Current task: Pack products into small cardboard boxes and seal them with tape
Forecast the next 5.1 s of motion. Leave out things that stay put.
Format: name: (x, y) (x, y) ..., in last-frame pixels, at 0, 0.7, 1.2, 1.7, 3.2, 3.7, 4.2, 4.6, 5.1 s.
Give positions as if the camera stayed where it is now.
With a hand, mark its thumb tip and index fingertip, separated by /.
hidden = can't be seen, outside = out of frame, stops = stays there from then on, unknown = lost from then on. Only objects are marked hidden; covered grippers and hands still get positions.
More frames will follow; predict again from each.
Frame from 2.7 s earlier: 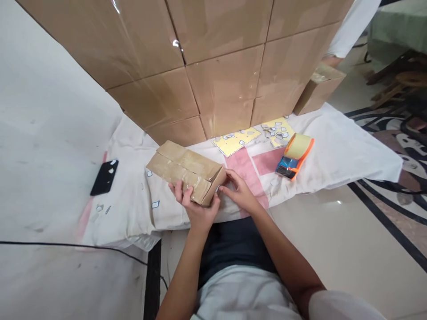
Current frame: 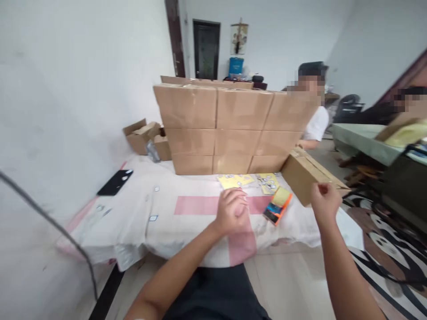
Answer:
small cardboard box with glossy flaps: (140, 138) (138, 131) (132, 131) (120, 192) (175, 193) (179, 189) (183, 183) (179, 183) (178, 180)
white and silver product pouch: (153, 152) (150, 144) (149, 142) (175, 181) (159, 171) (178, 174) (187, 187) (182, 190) (181, 190)
left hand: (247, 207)/(248, 207) (139, 140)/(134, 136) (131, 134)/(131, 133) (103, 195)/(100, 197) (134, 187)/(138, 172) (165, 179)/(163, 176) (178, 192)/(178, 191) (174, 189)/(170, 193) (153, 183)/(151, 194)
right hand: (313, 184)/(311, 185) (148, 153)/(143, 145) (150, 153)/(147, 148) (198, 177)/(196, 173) (188, 219)/(191, 202) (203, 190)/(209, 190) (202, 185)/(207, 187) (203, 184)/(208, 187) (204, 182)/(207, 185)

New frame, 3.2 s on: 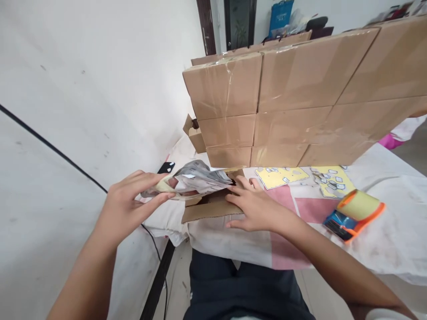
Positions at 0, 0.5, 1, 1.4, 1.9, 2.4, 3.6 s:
small cardboard box with glossy flaps: (212, 200) (217, 198) (220, 187) (217, 187) (216, 185) (216, 190) (212, 195)
white and silver product pouch: (193, 180) (215, 179) (225, 189) (220, 193) stops
left hand: (171, 194)/(173, 178) (201, 182)/(200, 176) (215, 191)/(215, 189) (211, 188)/(207, 191) (190, 183)/(190, 192) (191, 187)/(184, 190) (199, 166)/(196, 173)
right hand: (227, 225)/(230, 204) (244, 195)/(251, 195) (242, 188)/(249, 192) (243, 187)/(249, 190) (245, 184)/(249, 188) (245, 186)/(249, 190) (245, 202)/(232, 187)

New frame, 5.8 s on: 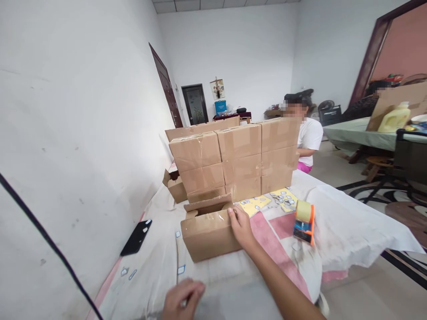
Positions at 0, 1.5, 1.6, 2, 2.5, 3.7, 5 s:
small cardboard box with glossy flaps: (210, 231) (224, 221) stops
orange and blue tape dispenser: (304, 222) (298, 218) (299, 220) (297, 218) (303, 213) (303, 215) (303, 210)
left hand: (198, 281)/(199, 280) (222, 229)/(223, 213) (222, 229)/(223, 213) (223, 229)/(222, 213) (226, 226)/(223, 211) (300, 214)/(296, 205) (304, 222)/(310, 234)
right hand: (230, 209)/(233, 220) (294, 206)/(302, 202) (293, 208)/(299, 203) (301, 210)/(305, 202) (317, 202)/(310, 196) (309, 202)/(306, 193) (314, 200)/(307, 211)

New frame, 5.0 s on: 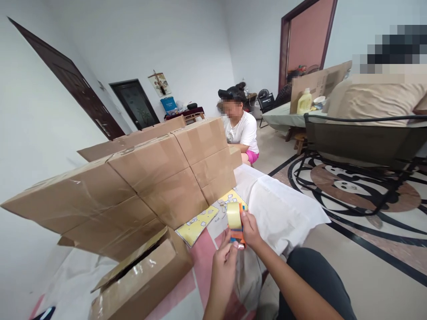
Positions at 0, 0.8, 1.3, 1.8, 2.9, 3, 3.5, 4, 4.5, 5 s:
small cardboard box with glossy flaps: (143, 277) (143, 277) (143, 277) (143, 277) (143, 277) (143, 277) (143, 277) (143, 277) (142, 272) (150, 269)
orange and blue tape dispenser: (236, 224) (240, 223) (228, 229) (228, 230) (233, 228) (234, 215) (240, 221) (236, 220) stops
strip of clear tape: hidden hidden hidden hidden hidden hidden (216, 270) (180, 289) (130, 269) (143, 260)
left hand: (236, 241)/(244, 250) (237, 250)/(246, 257) (228, 253)/(236, 266) (223, 248)/(230, 265) (234, 265)/(241, 279) (222, 257)/(230, 269) (219, 273)/(219, 256) (186, 288)/(181, 266) (146, 284)/(127, 260) (144, 289)/(146, 266)
right hand: (242, 211)/(240, 223) (250, 201)/(245, 207) (237, 211)/(226, 212) unknown

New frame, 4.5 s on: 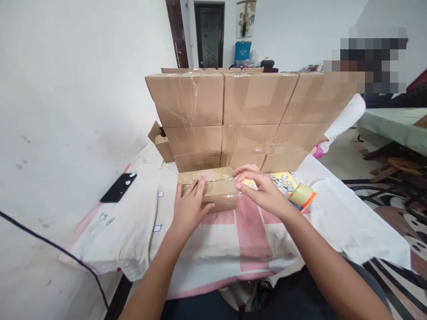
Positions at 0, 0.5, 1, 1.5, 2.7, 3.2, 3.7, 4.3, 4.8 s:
strip of clear tape: (234, 182) (214, 182) (218, 180) hidden hidden hidden hidden hidden hidden
small white label sticker: hidden hidden hidden hidden hidden hidden hidden (259, 190) (230, 191)
left hand: (211, 199)/(205, 175) (208, 201)/(213, 188) (206, 201)/(216, 191) (278, 184)/(282, 182) (289, 177)/(290, 179) (299, 186)/(298, 188) (273, 180)/(272, 181) (270, 197)/(268, 189) (192, 182)/(180, 176)
right hand: (235, 183)/(237, 190) (214, 180)/(218, 181) (291, 168)/(294, 166) (315, 183)/(306, 190) (348, 188)/(343, 188) (307, 188)/(304, 190) (299, 187)/(292, 188) (276, 192)/(273, 196) (241, 191)/(238, 192)

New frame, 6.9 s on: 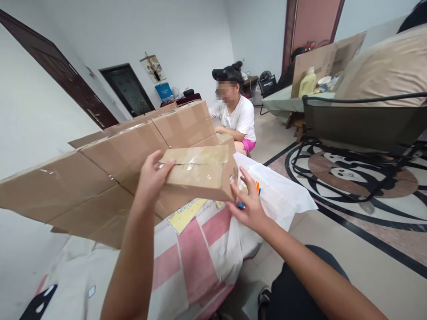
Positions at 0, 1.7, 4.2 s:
small cardboard box with glossy flaps: (199, 173) (226, 161) (226, 161)
left hand: (174, 158)/(162, 151) (45, 298)/(44, 289) outside
right hand: (229, 201)/(229, 180) (218, 181)/(224, 184) unknown

